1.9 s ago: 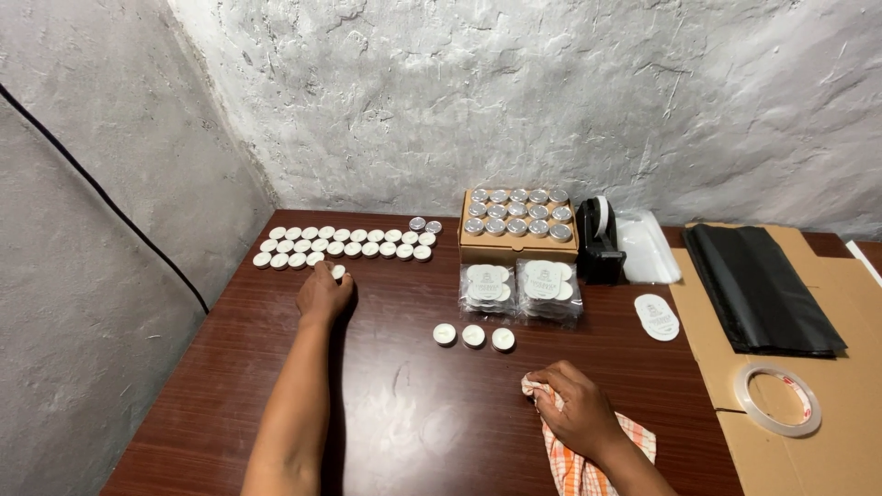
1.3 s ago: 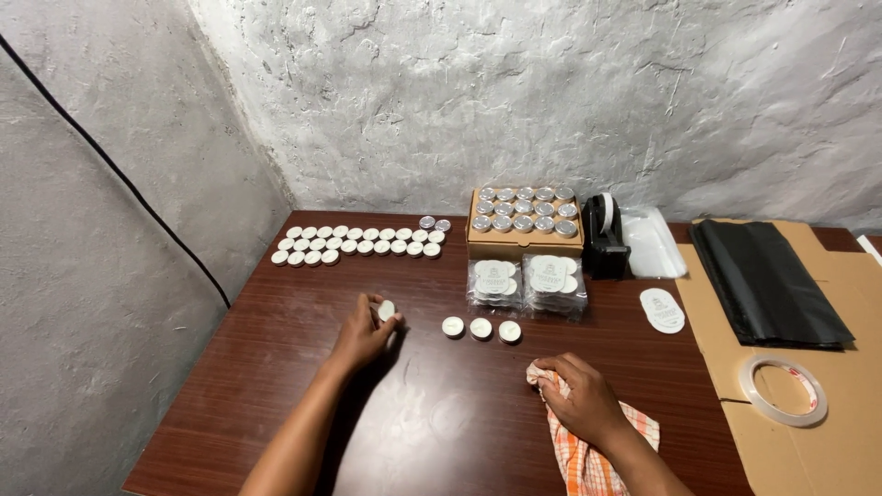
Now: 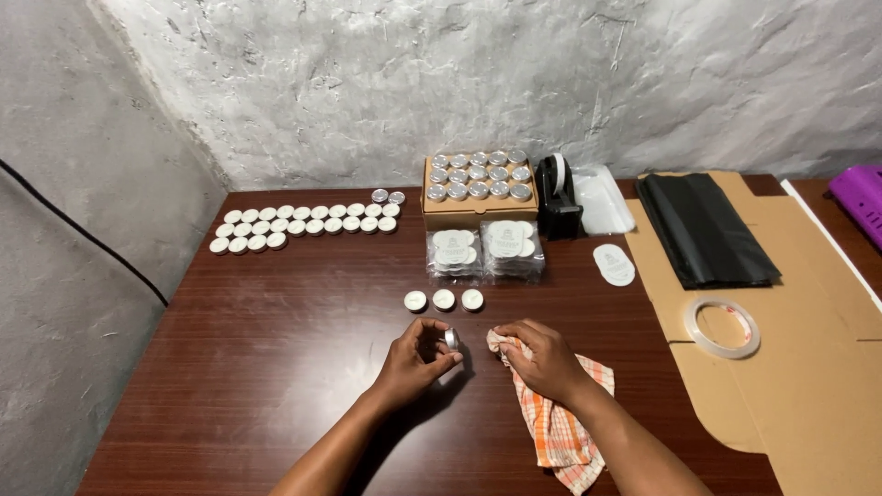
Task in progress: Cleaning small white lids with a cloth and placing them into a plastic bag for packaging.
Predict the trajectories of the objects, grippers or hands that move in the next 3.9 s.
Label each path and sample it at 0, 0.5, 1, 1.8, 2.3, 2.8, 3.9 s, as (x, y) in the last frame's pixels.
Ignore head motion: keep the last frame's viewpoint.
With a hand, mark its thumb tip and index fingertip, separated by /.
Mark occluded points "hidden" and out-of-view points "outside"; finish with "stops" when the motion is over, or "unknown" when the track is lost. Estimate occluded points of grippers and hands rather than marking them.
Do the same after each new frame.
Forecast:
white tealight candle in metal cup: (451, 339) (475, 348) (476, 347) (480, 355) (481, 357) (477, 353) (468, 340)
left hand: (460, 358)/(447, 332) (482, 368)/(471, 338) (479, 361)/(471, 329) (479, 370)/(466, 331) (479, 368)/(480, 342) (484, 369)/(480, 336) (475, 355)/(462, 325)
right hand: (503, 347)/(496, 332) (499, 346)/(492, 332) (487, 358)/(475, 348) (489, 345)/(477, 339) (489, 342)/(479, 336) (492, 342)/(477, 339) (485, 355)/(486, 347)

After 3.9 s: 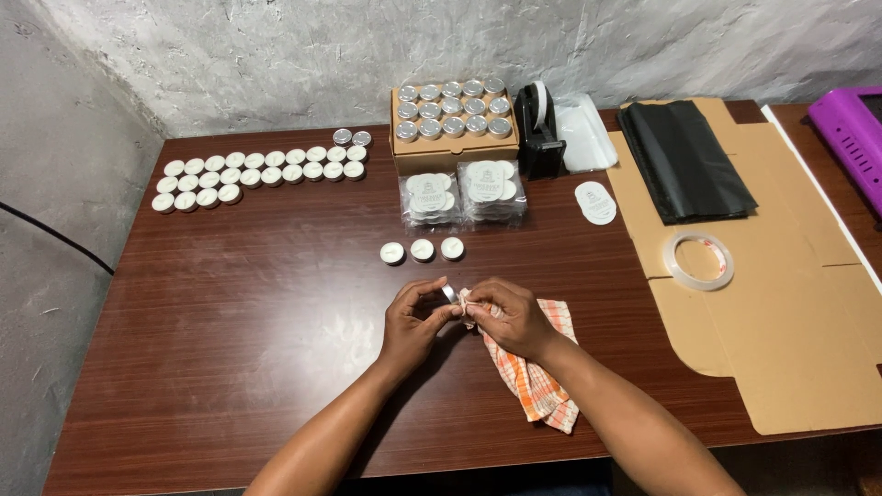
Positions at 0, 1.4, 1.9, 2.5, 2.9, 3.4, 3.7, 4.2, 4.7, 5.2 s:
white tealight candle in metal cup: (449, 293) (461, 309) (467, 313) (457, 305) (454, 296) (451, 292) (451, 292) (457, 300) (458, 306) (465, 314)
left hand: (458, 309)/(442, 279) (469, 326)/(456, 290) (467, 327)/(461, 293) (461, 323)/(457, 287) (457, 311)/(450, 274) (457, 312)/(444, 282) (456, 307)/(443, 276) (457, 313)/(447, 277) (462, 322)/(451, 287) (467, 329)/(458, 289)

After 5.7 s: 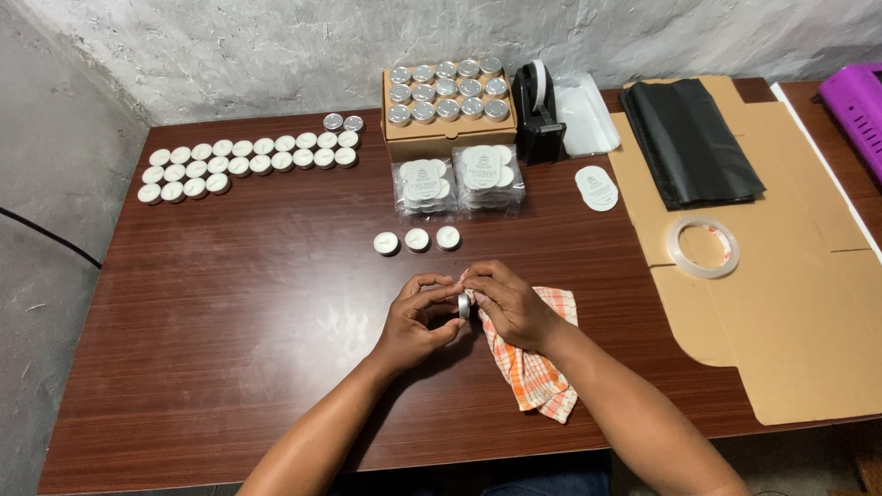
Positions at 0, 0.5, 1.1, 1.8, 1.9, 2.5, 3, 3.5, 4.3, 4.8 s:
white tealight candle in metal cup: (463, 306) (453, 294) (449, 285) (452, 286) (453, 287) (459, 299) (462, 305) (461, 303) (462, 299) (456, 291)
left hand: (462, 321)/(458, 285) (456, 309)/(450, 277) (455, 299)/(445, 278) (460, 303)/(448, 281) (460, 304)/(449, 282) (463, 314)/(455, 280) (467, 322)/(461, 286) (462, 322)/(459, 288) (463, 314)/(455, 283) (457, 308)/(448, 277)

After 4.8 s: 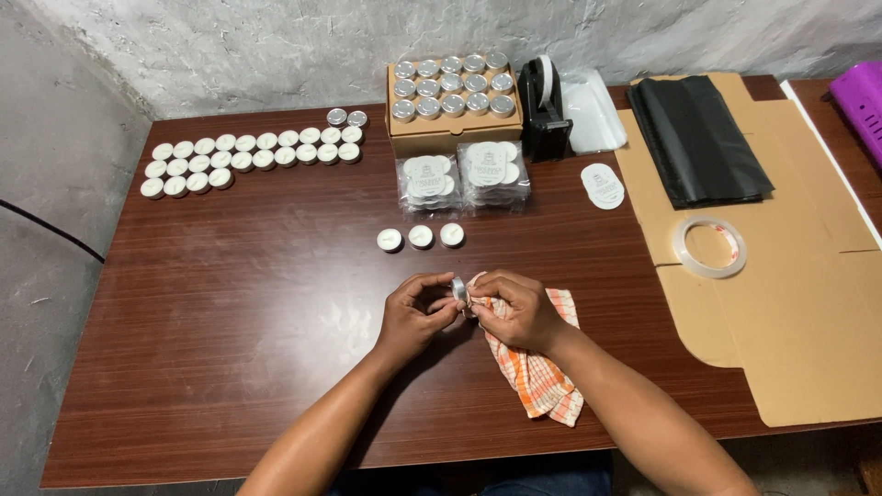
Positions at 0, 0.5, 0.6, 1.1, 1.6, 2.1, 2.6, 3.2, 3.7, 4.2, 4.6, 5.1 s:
white tealight candle in metal cup: (459, 289) (459, 290) (461, 291) (465, 298) (463, 297) (457, 292) (455, 286) (459, 288) (465, 302) (471, 305) (467, 303) (459, 296)
left hand: (460, 306)/(451, 275) (460, 309)/(453, 280) (461, 311)/(455, 280) (466, 315)/(460, 282) (464, 315)/(459, 282) (461, 312)/(453, 277) (460, 305)/(448, 274) (461, 308)/(452, 275) (467, 316)/(461, 281) (470, 327)/(465, 289) (469, 320)/(465, 287) (462, 314)/(456, 280)
right hand: (470, 307)/(471, 295) (473, 305)/(474, 294) (475, 304)/(474, 293) (475, 297)/(471, 276) (474, 296)/(468, 282) (472, 300)/(467, 286) (469, 306)/(469, 295) (470, 304)/(470, 291) (472, 300)/(470, 291) (480, 293)/(468, 289) (480, 293)/(473, 282) (476, 297)/(471, 292)

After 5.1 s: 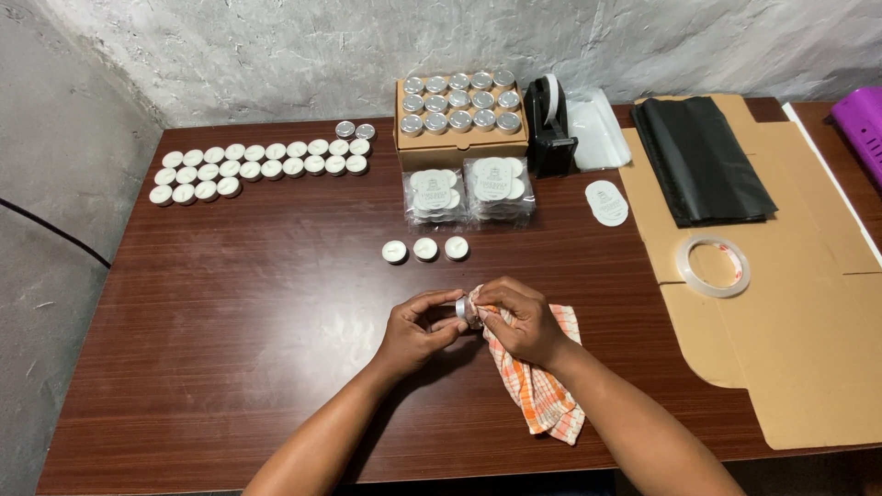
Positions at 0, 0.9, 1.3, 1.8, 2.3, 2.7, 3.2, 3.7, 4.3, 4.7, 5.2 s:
white tealight candle in metal cup: (462, 309) (458, 299) (462, 302) (466, 306) (468, 315) (468, 312) (457, 300) (367, 255) (360, 253) stops
orange and white checked cloth: (536, 373) (535, 372) (534, 372) (534, 373) (536, 371) (536, 370) (536, 372) (552, 368) (556, 371) (554, 370) (556, 350)
left hand: (465, 327)/(459, 293) (464, 317)/(453, 289) (465, 318)/(455, 286) (468, 322)/(460, 288) (472, 330)/(458, 282) (468, 329)/(464, 295) (459, 314)/(450, 283) (373, 267)/(357, 240) (365, 266)/(349, 234) (364, 269)/(348, 237) (397, 302)/(391, 299)
right hand: (479, 311)/(474, 305) (474, 319)/(474, 311) (473, 320)/(472, 312) (473, 318)/(474, 307) (479, 309)/(473, 296) (484, 306)/(474, 293) (473, 321)/(468, 309) (499, 302)/(494, 290) (510, 299)/(501, 289) (498, 307)/(494, 285) (572, 236)/(567, 234)

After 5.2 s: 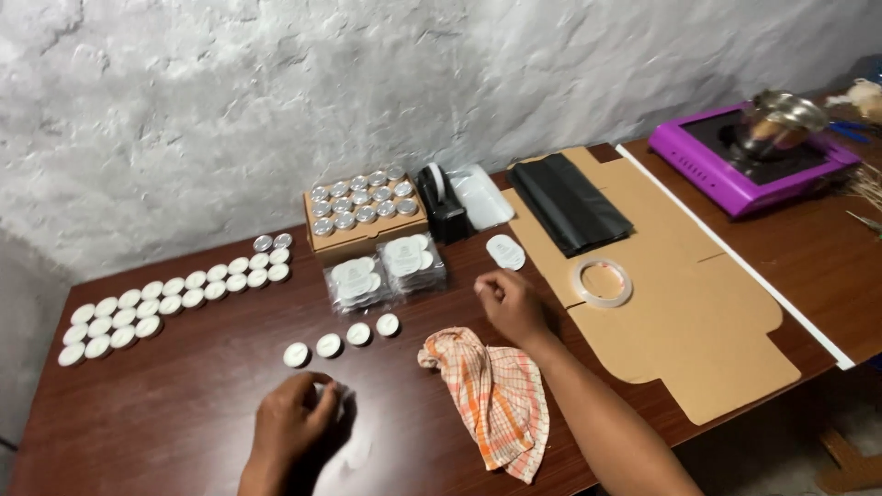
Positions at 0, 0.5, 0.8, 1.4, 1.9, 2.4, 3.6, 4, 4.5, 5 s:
small clear plastic bag: hidden hidden (479, 199) (484, 200) (484, 209) (397, 301) (391, 419) (383, 430) (380, 426) (369, 425)
left hand: (340, 391)/(334, 390) (361, 395)/(365, 393) (363, 396)/(367, 392) (363, 391)/(365, 390) (365, 389)/(366, 387) (341, 372)/(344, 352) (368, 384)/(373, 386) (366, 384)/(361, 376) (359, 377)/(363, 375) (359, 380)/(363, 376)
right hand: (481, 286)/(478, 286) (506, 217)/(517, 214) (497, 213)/(510, 205) (521, 219)/(515, 222) (505, 220)/(507, 223) (424, 316)/(420, 307) (406, 372)/(405, 348) (410, 386)/(410, 392) (407, 391)/(405, 380) (407, 398)/(409, 396)

